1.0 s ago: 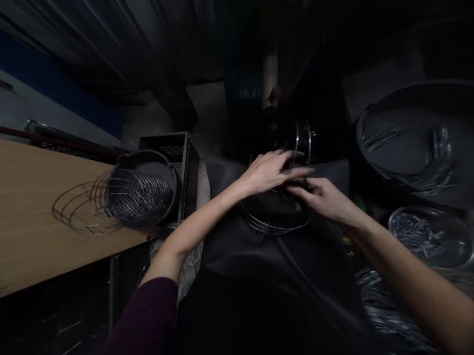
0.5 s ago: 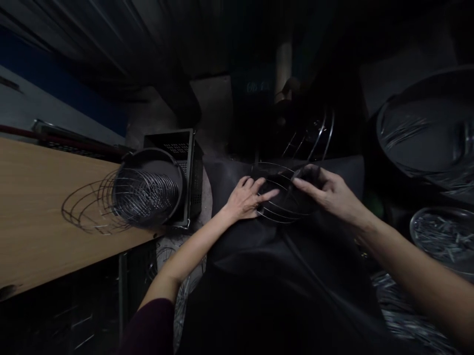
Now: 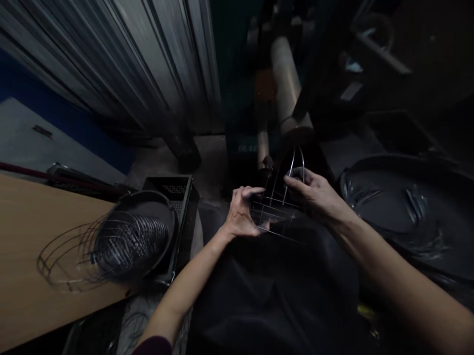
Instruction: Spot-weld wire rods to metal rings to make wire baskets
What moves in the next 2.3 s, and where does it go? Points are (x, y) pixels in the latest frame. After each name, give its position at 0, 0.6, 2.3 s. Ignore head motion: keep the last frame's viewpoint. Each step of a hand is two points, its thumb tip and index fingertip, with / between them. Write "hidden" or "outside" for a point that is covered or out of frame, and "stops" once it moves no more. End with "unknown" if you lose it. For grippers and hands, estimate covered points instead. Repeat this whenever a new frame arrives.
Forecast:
round wire basket: (278, 215) (273, 188) (270, 189)
left hand: (268, 220)/(264, 189) (265, 193)/(254, 162) (249, 190)/(244, 160)
right hand: (283, 178)/(289, 179) (277, 149)/(285, 151) (280, 136)/(293, 137)

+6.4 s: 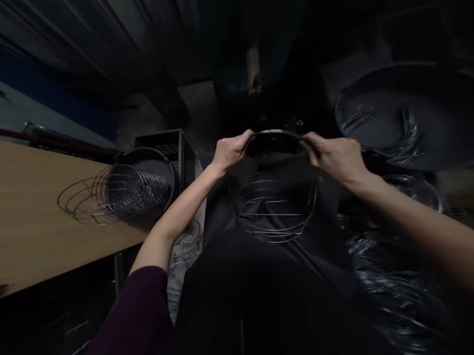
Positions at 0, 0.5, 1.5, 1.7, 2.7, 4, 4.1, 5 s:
round wire basket: (276, 211) (269, 209) (273, 194) (272, 193) (264, 189) (248, 151) (246, 148) (227, 125)
arched wire handle: (276, 134) (273, 130) (262, 83) (262, 83) (256, 82) (292, 100) (296, 102) (271, 101)
left hand: (255, 140)/(254, 137) (257, 132)/(256, 132) (248, 87)/(250, 88) (247, 88)/(249, 89) (236, 90)/(236, 96) unknown
right hand: (303, 149)/(305, 141) (299, 141)/(288, 125) (282, 88)/(276, 82) (282, 88)/(275, 82) (275, 85)/(276, 92) (389, 186)/(386, 192) (385, 189)/(381, 198) (320, 122)/(319, 122)

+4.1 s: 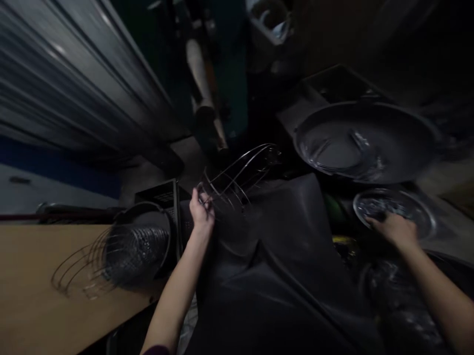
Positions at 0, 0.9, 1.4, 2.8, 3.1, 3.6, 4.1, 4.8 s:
round wire basket: (224, 197) (204, 182) (200, 182) (195, 180) (197, 177) (208, 187) (221, 195) (223, 204)
arched wire handle: (253, 158) (234, 161) (227, 158) (218, 155) (223, 153) hidden hidden (246, 180)
short metal rod: hidden (275, 173) (228, 158) (215, 149) (220, 149) hidden hidden hidden
left hand: (194, 186)/(203, 188) (186, 181)/(192, 178) (179, 179)/(188, 177) (172, 167)/(182, 167) (175, 166)/(183, 166) (217, 204)/(221, 202) (195, 215)/(202, 207) (207, 197)/(212, 202)
right hand: (367, 211)/(370, 220) (274, 171)/(277, 168) (225, 158)/(232, 161) (231, 157)/(238, 158) (229, 157)/(236, 159) (214, 170)/(214, 171) (235, 186)/(235, 187) (362, 205)/(392, 219)

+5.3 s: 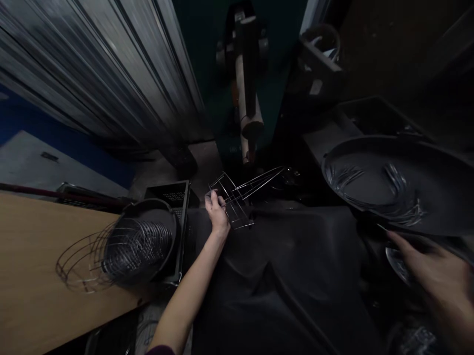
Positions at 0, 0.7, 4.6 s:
round wire basket: (85, 262) (85, 262) (180, 206)
arched wire handle: (265, 180) (252, 173) hidden
left hand: (213, 189)/(216, 193) (204, 184)/(209, 187) (121, 220)/(139, 218)

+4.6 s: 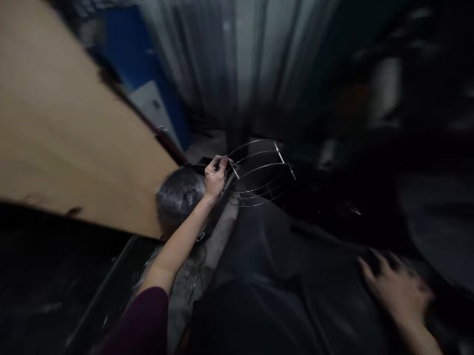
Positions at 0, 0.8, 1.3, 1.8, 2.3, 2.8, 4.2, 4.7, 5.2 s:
round wire basket: (259, 173) (313, 234) (313, 234) (322, 238) (333, 233) (342, 195) (337, 183) stops
curved wire rod: hidden hidden outside (446, 211) (349, 198) (353, 166) (335, 177) (325, 175) (325, 175)
left hand: (224, 160)/(228, 167) (308, 203)/(308, 199) outside (367, 229)/(370, 246) (316, 221)/(323, 191) (325, 189)/(329, 155) (330, 176)/(332, 140) (279, 199)/(274, 181) outside

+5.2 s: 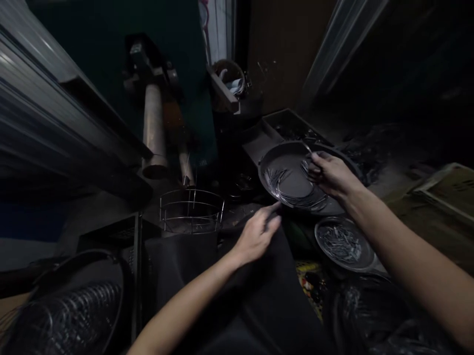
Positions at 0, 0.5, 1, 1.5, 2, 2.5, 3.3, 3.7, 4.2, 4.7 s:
round wire basket: (191, 212) (191, 212) (197, 208) (188, 214) (187, 214) (207, 230) (208, 281) (211, 277) (222, 267) (217, 249)
arched wire handle: hidden hidden hidden hidden hidden hidden (213, 212) (211, 213) (210, 212) (199, 213)
curved wire rod: (308, 152) (220, 171) (199, 177) (179, 191) (187, 199) hidden hidden hidden hidden hidden
left hand: (282, 219)/(284, 205) (220, 213)/(227, 213) (183, 211)/(160, 188) (172, 212)/(147, 189) (172, 210)/(146, 185) (204, 256)/(206, 231) (203, 239)/(217, 224) (205, 255)/(212, 250) (202, 299)/(208, 268) (198, 261)/(197, 226)
right hand: (309, 157)/(311, 161) (211, 187)/(217, 192) (190, 167)/(196, 169) (178, 166)/(186, 169) (177, 165)/(187, 168) (206, 181)/(218, 183) (211, 203)/(211, 204) (224, 210)/(222, 201) (207, 226)/(215, 228) (188, 225)/(202, 223)

